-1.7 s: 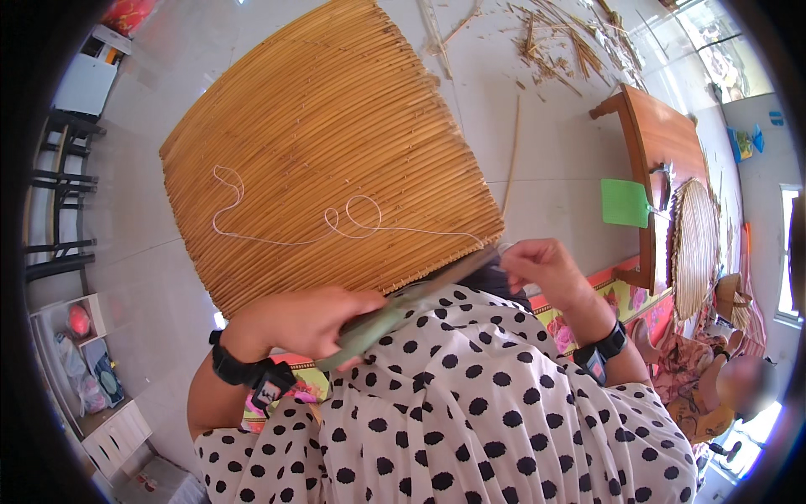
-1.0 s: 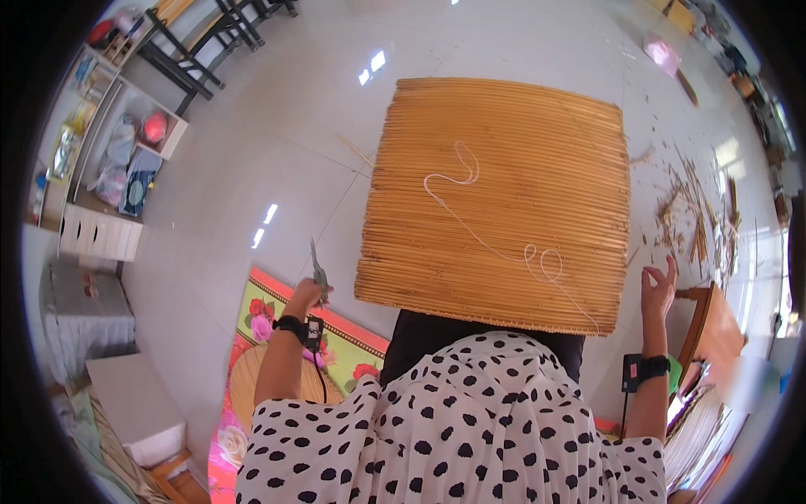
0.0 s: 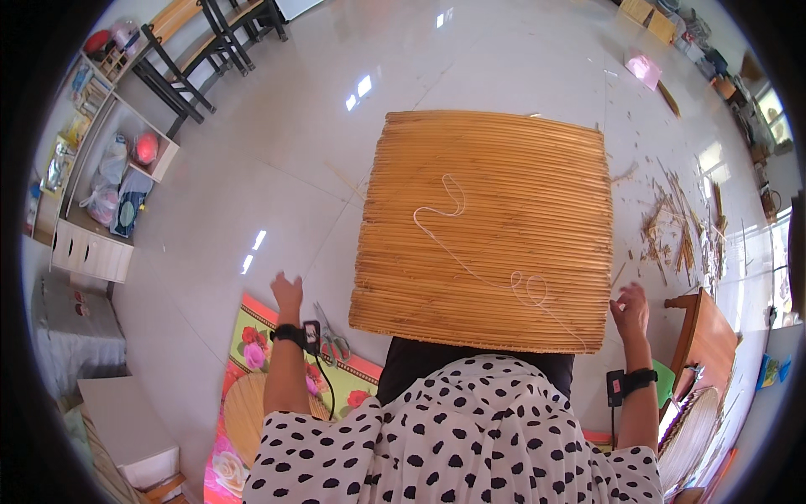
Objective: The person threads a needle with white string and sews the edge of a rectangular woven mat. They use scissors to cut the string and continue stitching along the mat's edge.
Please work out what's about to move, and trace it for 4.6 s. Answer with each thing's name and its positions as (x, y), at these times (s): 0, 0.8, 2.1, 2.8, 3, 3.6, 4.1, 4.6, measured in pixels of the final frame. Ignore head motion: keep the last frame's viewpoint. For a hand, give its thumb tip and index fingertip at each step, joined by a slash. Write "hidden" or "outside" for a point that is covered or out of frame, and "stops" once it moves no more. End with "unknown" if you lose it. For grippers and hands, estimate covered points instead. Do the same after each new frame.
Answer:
rectangular woven stalk mat: (486, 229) (486, 229) (486, 229) (486, 229) (486, 229) (486, 229) (470, 229) (508, 206)
metal sewing needle: hidden hidden (435, 175) (528, 262) (543, 266) (551, 268) (367, 123) (289, 114)
white string: (479, 277) (471, 281) (472, 281) (522, 285) (522, 288) (513, 290) (516, 271) (507, 264)
left hand: (300, 277)/(281, 271) (439, 175)/(436, 172) (435, 179)/(431, 171) (514, 258)/(509, 256) (522, 266)/(521, 259) (562, 245)/(562, 245) (363, 150)/(373, 146) (295, 148)/(307, 141)
right hand: (615, 305)/(616, 302) (625, 300)/(640, 278) (562, 287)/(564, 267) (549, 273)/(551, 255) (557, 267)/(555, 258) (543, 281)/(533, 263) (579, 299)/(570, 309) (602, 292)/(589, 286)

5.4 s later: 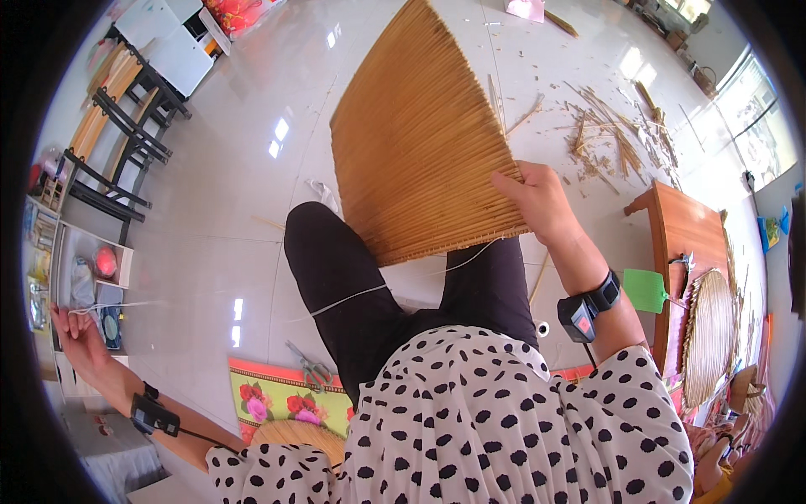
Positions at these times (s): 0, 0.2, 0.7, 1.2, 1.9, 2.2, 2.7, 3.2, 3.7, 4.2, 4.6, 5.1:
rectangular woven stalk mat: (416, 151) (419, 168) (400, 185) (377, 168) (366, 198) (353, 201) (353, 203) (353, 201) (352, 197) (352, 190) stops
metal sewing needle: (54, 306) (79, 291) (206, 236) (393, 191) (334, 181) (375, 181) (378, 185) (375, 180) (376, 176) (379, 165) (385, 169) (388, 161)
white string: (340, 302) (324, 295) (370, 266) (334, 242) (348, 212) (280, 268) (279, 263) (277, 262) (281, 263) (287, 259) (294, 260) (301, 256)
left hand: (55, 311)/(57, 302) (70, 327)/(77, 334) (298, 221)/(304, 220) (393, 206)/(402, 209) (325, 205)/(324, 202) (357, 211)/(358, 194) (363, 216)/(364, 199) (361, 210)/(363, 193) (373, 211)/(366, 192) (374, 198)/(370, 180) (382, 199)/(377, 182) (391, 188)/(381, 168)
right hand: (493, 174)/(493, 180) (484, 182)/(496, 191) (413, 154)/(438, 165) (418, 206)/(423, 176) (405, 175)/(405, 153) (403, 188)/(402, 167) (402, 188)/(403, 165) (402, 188)/(402, 164) (400, 185)/(398, 160) (398, 176)/(401, 153) (398, 176)/(400, 153) (400, 173)/(407, 151)

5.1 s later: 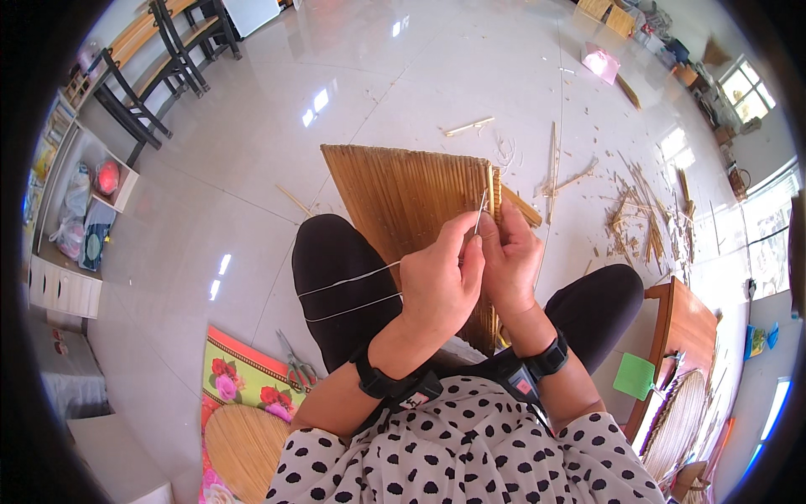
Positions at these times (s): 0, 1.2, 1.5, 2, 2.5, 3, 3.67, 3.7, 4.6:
rectangular woven stalk mat: (422, 214) (430, 213) (429, 213) (427, 210) (368, 227) (359, 271) (355, 266) stops
metal sewing needle: (481, 208) (484, 214) (483, 214) (476, 216) (381, 277) hidden hidden hidden hidden
white string: (349, 280) (341, 282) (341, 283) (334, 285) (381, 304) (335, 355) (338, 360) (338, 360) (338, 352)
left hand: (474, 238)/(471, 213) (464, 242)/(468, 225) (461, 238)/(467, 223) (455, 237)/(461, 223) (361, 295)/(371, 278) (308, 350)/(320, 332) (308, 361)/(318, 340) (309, 360)/(318, 340) (316, 346)/(318, 332)
right hand: (479, 218)/(491, 196) (486, 217)/(497, 197) (485, 219)/(496, 199) (482, 222)/(493, 199) (412, 273)/(413, 245) (362, 333)/(356, 303) (359, 336)/(345, 300) (359, 336)/(345, 300) (359, 337)/(345, 293)

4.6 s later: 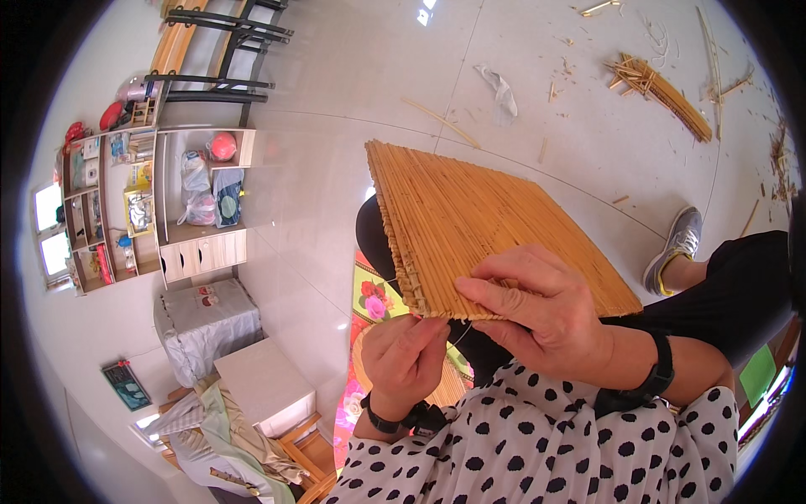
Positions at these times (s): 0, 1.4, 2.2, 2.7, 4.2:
rectangular woven stalk mat: (485, 227) (466, 178) (632, 107) (625, 83) (523, 143)
white string: (462, 334) (399, 294) (632, 94) hidden hidden
left hand: (440, 322)/(437, 316) (507, 233)/(500, 232) (580, 188)/(560, 143) (660, 206)/(648, 144) (746, 241)/(776, 244)
right hand: (487, 322)/(466, 283) (537, 247)/(529, 204) (675, 95)/(681, 58) (660, 134)/(672, 95) (752, 220)/(769, 198)

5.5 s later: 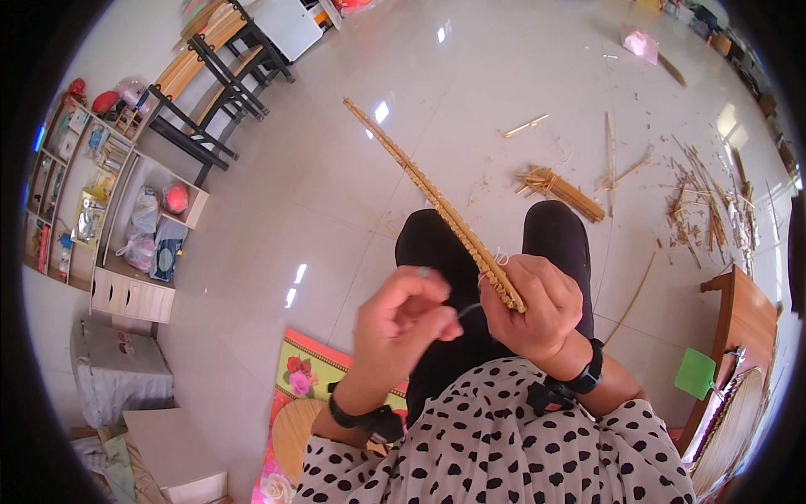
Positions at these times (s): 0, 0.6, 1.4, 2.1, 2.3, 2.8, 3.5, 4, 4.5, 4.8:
rectangular woven stalk mat: (441, 208) (447, 220) (452, 224) (462, 221) (460, 220) (469, 222) (469, 225) (487, 203) (475, 189) (475, 190)
metal sewing needle: hidden hidden hidden hidden hidden hidden hidden (376, 284) (543, 232) (555, 228)
white string: (467, 309) (415, 334) (429, 296) (451, 328) (482, 294) (442, 328) (445, 336) (444, 287) (550, 223) hidden
left hand: (446, 312)/(442, 297) (374, 354)/(362, 365) (341, 293)/(349, 270) (424, 321)/(434, 309) (459, 316)/(461, 297) (407, 350)/(404, 350) (407, 359)/(405, 367) (378, 286)/(389, 260) (527, 240)/(525, 238) (536, 249)/(539, 236)
right hand: (490, 276)/(502, 262) (474, 307)/(484, 287) (490, 328)/(491, 286) (496, 322)/(496, 287) (504, 330)/(496, 286) (498, 317)/(499, 284) (497, 329)/(496, 290) (530, 246)/(544, 235) (554, 223)/(565, 214) (558, 228)/(567, 217)

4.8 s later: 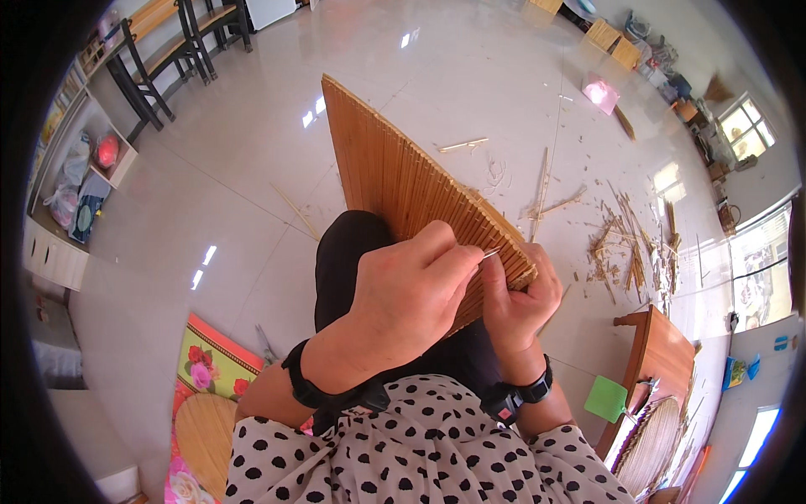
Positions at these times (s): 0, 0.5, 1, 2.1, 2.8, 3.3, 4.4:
rectangular woven stalk mat: (409, 199) (408, 198) (407, 199) (402, 233) (420, 229) (417, 226) (405, 230)
metal sewing needle: (490, 253) (493, 255) hidden (405, 334) (480, 303) (478, 300) (414, 327)
left hand: (466, 271)/(472, 259) (469, 278)/(474, 264) (462, 295)/(462, 291) (379, 344)/(387, 333) (435, 320)/(453, 309) (438, 320)/(453, 306) (384, 340)/(397, 324)
right hand: (489, 253)/(501, 243) (488, 258)/(502, 245) (480, 269)/(493, 259) (420, 332)/(464, 329) (487, 297)/(521, 291) (484, 297)/(519, 290) (424, 324)/(462, 323)

